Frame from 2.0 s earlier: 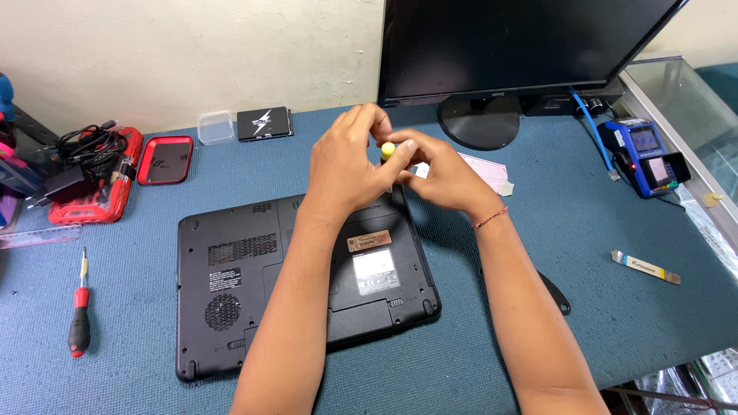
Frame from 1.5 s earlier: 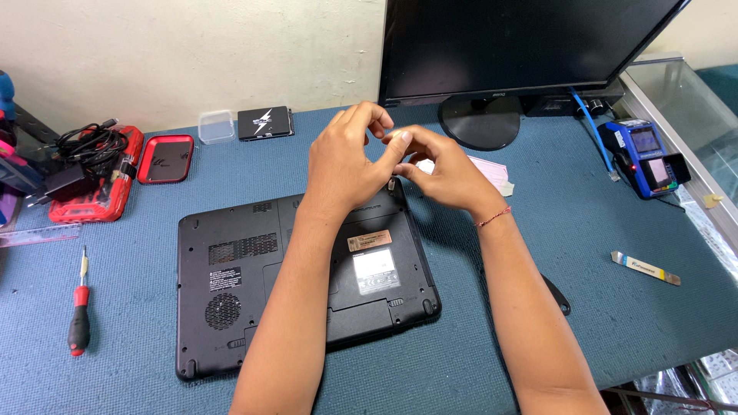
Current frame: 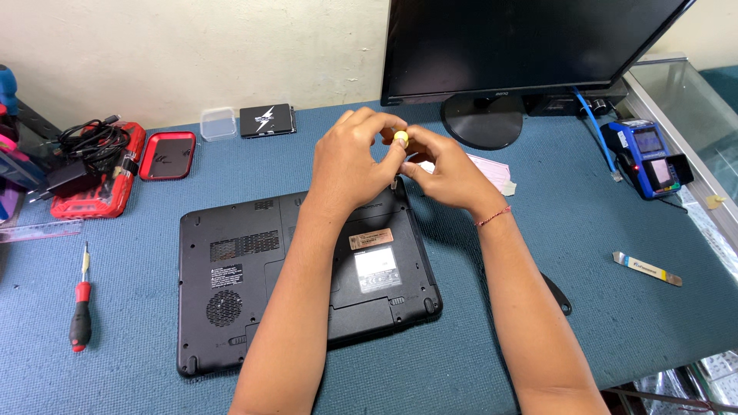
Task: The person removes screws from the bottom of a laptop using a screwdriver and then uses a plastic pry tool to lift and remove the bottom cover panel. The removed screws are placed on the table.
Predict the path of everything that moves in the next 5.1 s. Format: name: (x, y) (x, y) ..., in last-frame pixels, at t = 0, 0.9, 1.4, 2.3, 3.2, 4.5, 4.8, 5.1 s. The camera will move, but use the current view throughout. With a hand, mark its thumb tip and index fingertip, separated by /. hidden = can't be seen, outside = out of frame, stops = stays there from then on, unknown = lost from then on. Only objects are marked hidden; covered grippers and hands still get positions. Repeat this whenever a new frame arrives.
yellow and black screwdriver: (399, 152) (422, 153) (530, 238) (492, 231) hidden hidden hidden hidden
black plastic pry tool: (553, 292) (553, 292) (571, 287) (571, 291) (416, 182) (409, 182) (407, 187) (409, 191)
black laptop cover panel: (346, 228) (346, 228) (346, 228) (346, 228) (346, 228) (324, 242) stops
left hand: (399, 141)/(402, 130) (425, 126)/(428, 114) (514, 204)/(513, 183) (474, 211)/(469, 176) (386, 216)/(385, 179) (392, 215)/(386, 172) (390, 214)/(385, 172) (386, 219)/(378, 176)
right hand: (396, 167)/(385, 144) (505, 214)/(506, 182) (537, 295)/(548, 268) (522, 275)/(513, 262) (426, 199)/(424, 181) (421, 194)/(420, 178) (411, 197)/(412, 180) (409, 200)/(412, 183)

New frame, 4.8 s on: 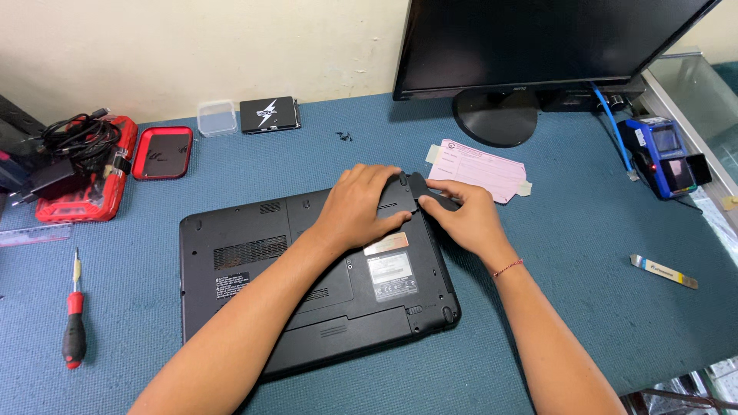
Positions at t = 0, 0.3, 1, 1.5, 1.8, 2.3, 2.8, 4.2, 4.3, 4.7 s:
black plastic pry tool: (431, 194) (432, 197) (433, 191) (423, 169) (365, 164) (341, 170) (326, 177) stops
black laptop cover panel: (334, 249) (337, 247) (333, 245) (326, 241) (324, 236) stops
left hand: (403, 216)/(398, 172) (399, 222)/(389, 175) (373, 228)/(364, 182) (337, 191)/(348, 167) (333, 169)/(337, 161) (321, 151)/(325, 151) (305, 159)/(308, 176) (312, 187)/(309, 195) (313, 191)/(311, 195) (316, 191)/(315, 191)
right hand: (424, 198)/(425, 180) (421, 201)/(424, 183) (423, 194)/(431, 176) (426, 175)/(428, 158) (382, 162)/(374, 156) (351, 170)/(347, 164) (332, 178)/(336, 176) (312, 179)/(337, 185) (313, 178)/(338, 185) (328, 162)/(358, 167)

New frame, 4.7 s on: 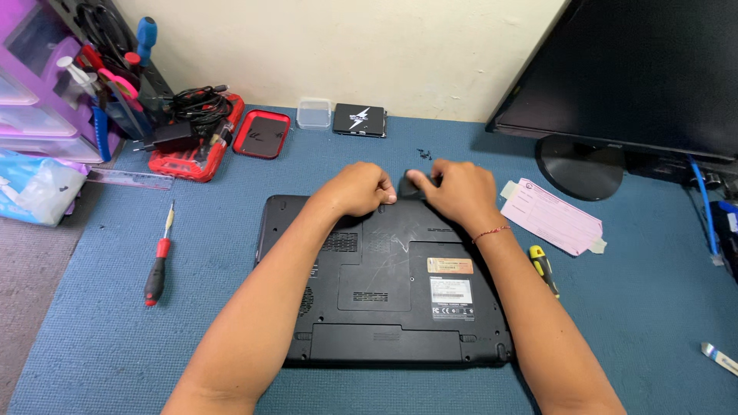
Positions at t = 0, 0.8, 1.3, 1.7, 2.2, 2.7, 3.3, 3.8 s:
black plastic pry tool: (415, 187) (484, 210) (482, 216) (451, 238) (439, 260) (436, 259) (430, 260) (427, 269)
black laptop cover panel: (393, 243) (399, 242) (400, 242) (399, 241) (401, 242) (399, 243) (400, 243) (409, 236)
left hand: (391, 200)/(388, 200) (400, 219)/(395, 199) (414, 201)/(397, 207) (414, 202)/(394, 206) (415, 202)/(394, 206) (415, 202)/(394, 207) (416, 198)/(397, 205) (415, 187)/(399, 200)
right hand: (411, 176)/(436, 186) (451, 246)/(479, 224) (447, 240)/(484, 226) (446, 252)/(462, 233) (445, 273)/(447, 274) (442, 271)/(437, 254) (431, 277)/(446, 268) (428, 284)/(441, 281)

